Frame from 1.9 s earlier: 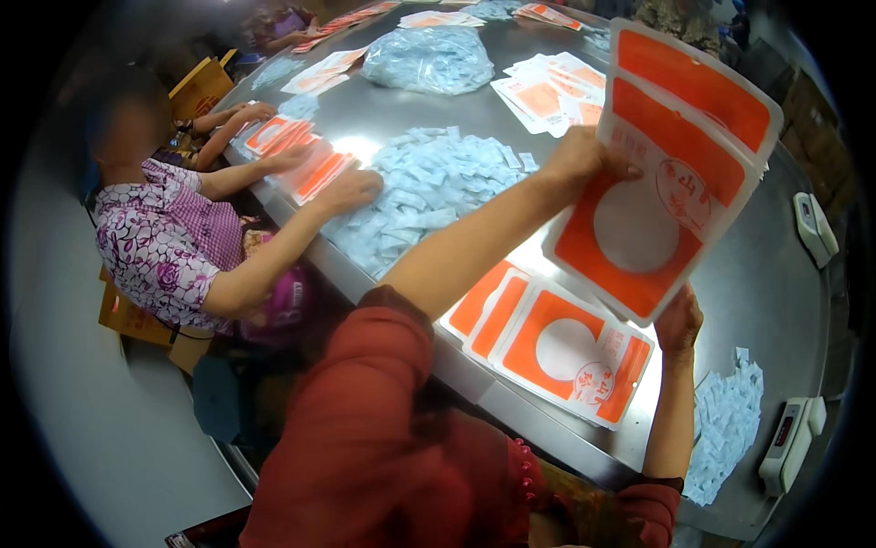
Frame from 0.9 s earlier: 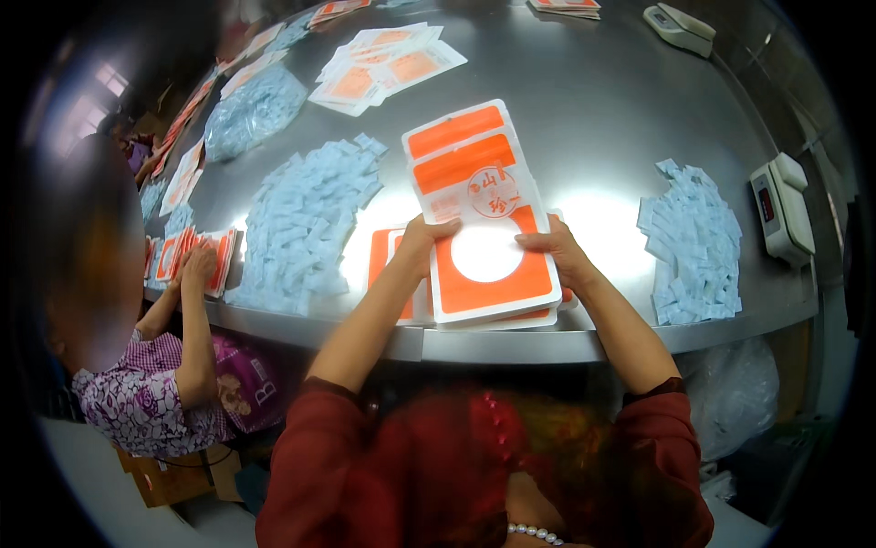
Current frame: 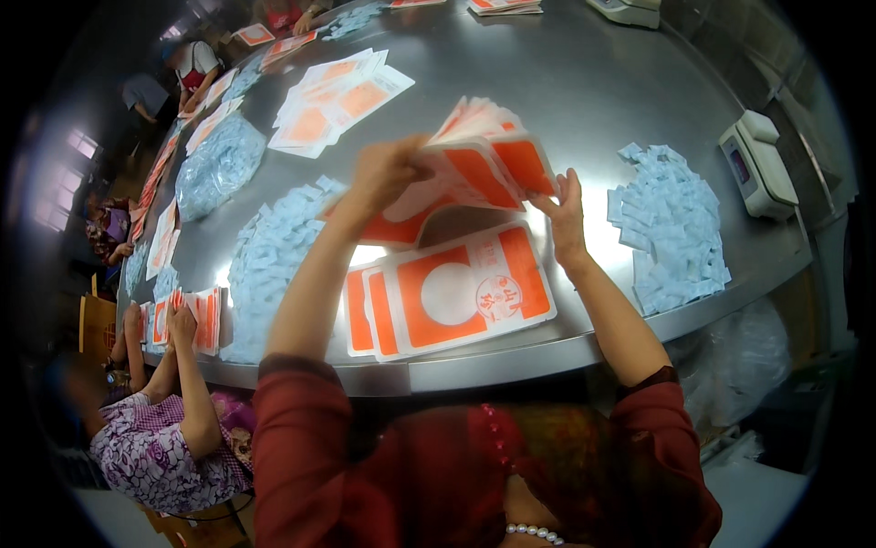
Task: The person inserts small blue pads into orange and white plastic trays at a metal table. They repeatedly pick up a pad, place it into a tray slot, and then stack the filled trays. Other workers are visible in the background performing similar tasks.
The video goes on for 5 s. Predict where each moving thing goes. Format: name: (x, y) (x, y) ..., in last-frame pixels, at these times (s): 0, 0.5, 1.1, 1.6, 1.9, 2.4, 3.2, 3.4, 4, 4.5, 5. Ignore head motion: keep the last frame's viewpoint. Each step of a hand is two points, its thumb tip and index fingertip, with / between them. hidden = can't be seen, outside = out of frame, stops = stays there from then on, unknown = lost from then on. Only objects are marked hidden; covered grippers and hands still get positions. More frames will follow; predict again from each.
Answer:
stack of orange and white pouches: (452, 175) (452, 192) (460, 171) (450, 173) (428, 148) (424, 170) (429, 170) (424, 180) (421, 166) (415, 154) (376, 153)
left hand: (425, 172)/(432, 143) (451, 193)/(459, 161) (436, 160)/(438, 152) (433, 149)/(436, 143) (410, 122)/(413, 120) (408, 156)/(411, 140) (402, 159)/(399, 150) (396, 168)/(400, 162) (392, 168)/(394, 156) (385, 159)/(389, 142) (339, 131)/(356, 129)
right hand: (531, 189)/(562, 170) (543, 153)/(526, 140) (536, 105)/(508, 108) (506, 118)/(474, 131) (535, 105)/(506, 108) (487, 122)/(481, 140) (452, 147)/(450, 149) (447, 158)/(448, 160) (445, 148)/(447, 145) (443, 142)/(437, 146) (405, 138)/(406, 133)

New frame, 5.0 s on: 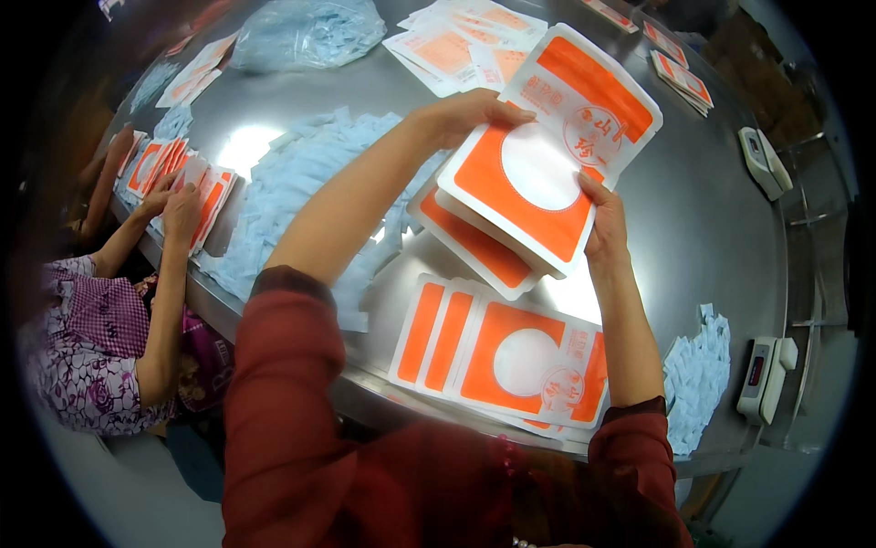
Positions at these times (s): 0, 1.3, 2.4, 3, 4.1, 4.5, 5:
stack of orange and white pouches: (541, 164) (348, 81) (343, 76) (358, 70) stops
orange and white pouch: (537, 364) (537, 364) (537, 364) (537, 364) (534, 362) (530, 353) (540, 391)
left hand: (530, 115)/(537, 120) (327, 95)/(329, 97) (304, 88)/(300, 95) (292, 71)/(296, 77) (494, 306)/(493, 277) (487, 292)/(482, 267) (563, 376)/(592, 372)
right hand: (581, 175)/(576, 162) (358, 85)/(355, 90) (393, 95)/(386, 57) (594, 262)/(611, 241) (610, 359)/(606, 354) (593, 370)/(593, 379) (586, 374)/(587, 384)

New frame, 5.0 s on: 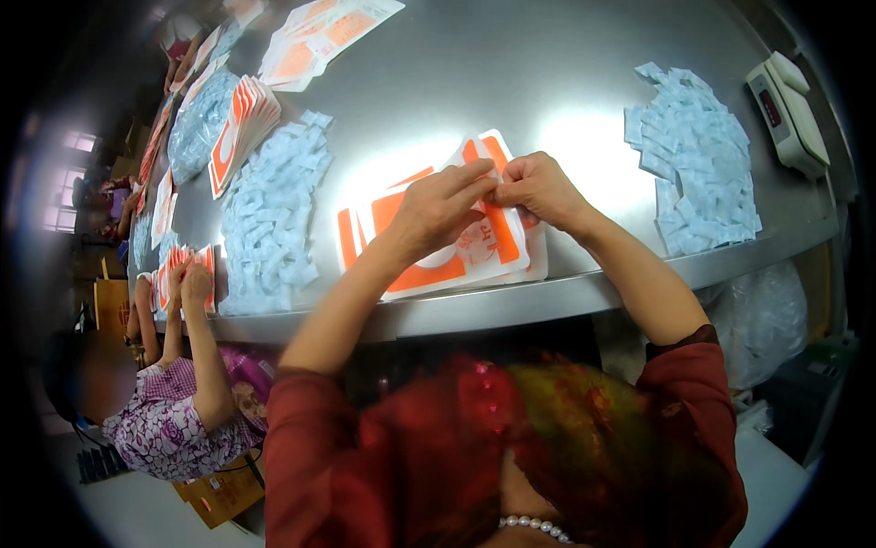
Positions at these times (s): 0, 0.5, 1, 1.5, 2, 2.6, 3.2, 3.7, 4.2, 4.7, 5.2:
orange and white pouch: (445, 236) (448, 237) (450, 236) (451, 236) (431, 239) (433, 240) (391, 238) (368, 253) stops
orange and white pouch: hidden hidden hidden hidden hidden hidden (466, 207) (470, 211) (452, 221) (446, 212) (452, 220)
small blue sachet: hidden hidden hidden hidden (626, 116) (491, 207) hidden hidden hidden hidden hidden
left hand: (480, 212)/(491, 187) (469, 192)/(464, 196) (476, 206)/(471, 198) (483, 234)/(471, 215) (451, 235)/(436, 224) (453, 242)/(431, 227) (433, 247)/(431, 221) (439, 254)/(454, 211) (445, 162)/(439, 160) (441, 185)/(436, 147) (468, 189)/(473, 176)
right hand: (493, 195)/(507, 204) (489, 196)/(508, 203) (519, 177)/(527, 177) (506, 194)/(507, 195) (627, 139)/(628, 135) (504, 171)/(502, 157) (505, 185)/(508, 184) (497, 169)/(513, 157) (480, 191)/(485, 197) (485, 195)/(498, 201) (488, 171)/(509, 186)

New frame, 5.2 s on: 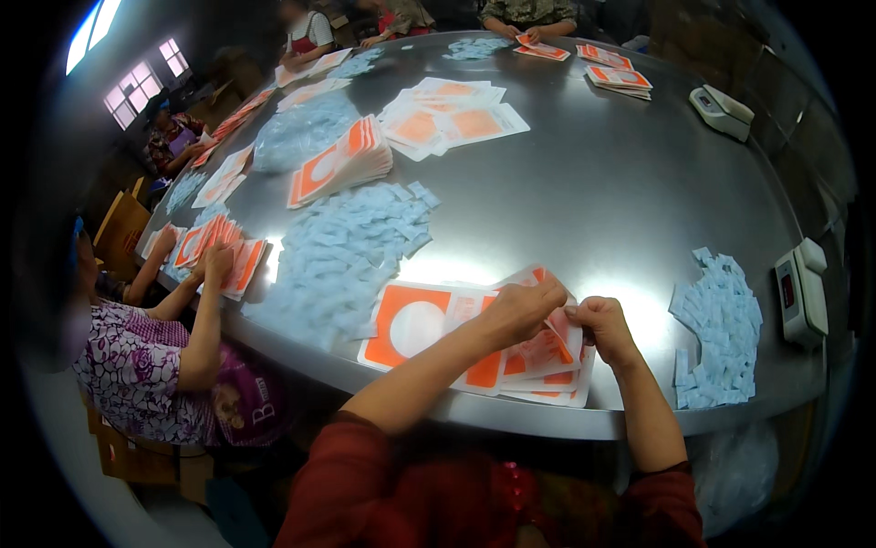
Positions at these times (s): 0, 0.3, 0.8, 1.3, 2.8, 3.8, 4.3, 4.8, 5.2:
orange and white pouch: (527, 336) (533, 346) (533, 341) (551, 348) (522, 333) (509, 356) stops
orange and white pouch: hidden hidden hidden hidden hidden (521, 347) (517, 327) (537, 330) (529, 333)
left hand: (547, 315)/(557, 306) (548, 328)/(558, 327) (538, 340)/(545, 326) (535, 339)/(521, 326) (544, 296)/(546, 256) (539, 301)/(537, 284) (525, 284)/(513, 276) (534, 310)/(557, 304) (526, 326)/(529, 314)
right hand: (569, 307)/(580, 324) (559, 330)/(567, 331) (552, 325)/(556, 327) (571, 319)/(578, 325) (561, 346)/(560, 316) (562, 301)/(563, 295) (549, 328)/(552, 339) (553, 315)/(561, 325) (556, 311)/(563, 321)

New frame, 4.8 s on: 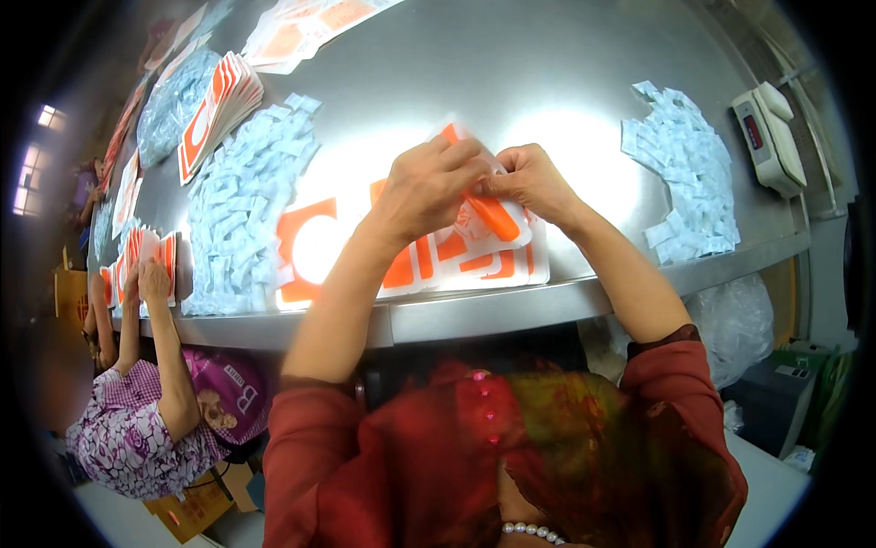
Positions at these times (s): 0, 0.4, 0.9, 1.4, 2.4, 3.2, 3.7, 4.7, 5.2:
orange and white pouch: (465, 205) (460, 211) (469, 220) (466, 231) (470, 215) (401, 241) (427, 252) stops
orange and white pouch: hidden hidden hidden hidden hidden (448, 225) (455, 224) (435, 229) (475, 220)
left hand: (454, 184)/(479, 169) (452, 205)/(450, 190) (473, 217)/(447, 207) (469, 249)/(443, 219) (412, 174)/(418, 113) (408, 132)/(400, 169) (430, 156)/(432, 159) (432, 177)/(422, 168) (462, 181)/(484, 148)
right hand: (478, 184)/(493, 193) (482, 177)/(496, 187) (503, 179)/(514, 182) (642, 152)/(638, 140) (513, 217)/(500, 199) (471, 181)/(487, 165) (470, 154)/(458, 136) (461, 200)/(459, 205) (487, 182)/(496, 195)

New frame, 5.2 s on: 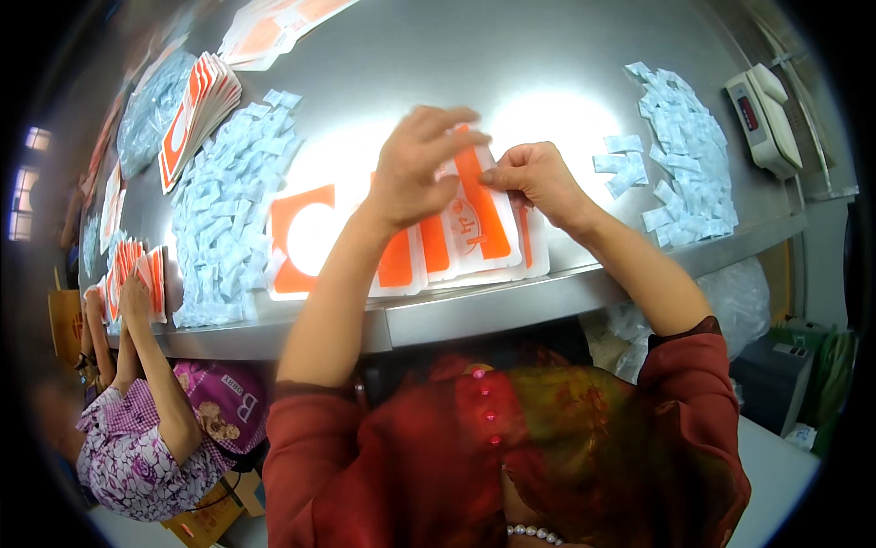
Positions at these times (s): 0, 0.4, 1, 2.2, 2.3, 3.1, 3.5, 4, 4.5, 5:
orange and white pouch: (472, 212) (475, 219) (463, 221) (441, 244) (442, 238) (488, 220) (476, 227) (474, 220) (429, 246) (418, 251)
small blue sachet: hidden hidden hidden hidden hidden (602, 165) (562, 173) (502, 189) hidden hidden
left hand: (457, 172)/(480, 137) (447, 187)/(457, 173) (444, 237)/(434, 216) (427, 286)/(407, 254) (426, 279)/(406, 248) (474, 223)/(464, 197) (470, 217)/(463, 196) (463, 213)/(463, 181) (445, 180)/(440, 177) (450, 170)/(468, 138)
right hand: (484, 173)/(494, 186) (480, 175)/(494, 190) (497, 207)/(512, 211) (483, 240)/(486, 234) (484, 236)/(485, 230) (616, 162)/(610, 152) (546, 155)/(562, 164) (499, 205)/(495, 197) (489, 190)/(488, 200) (499, 179)/(497, 177)

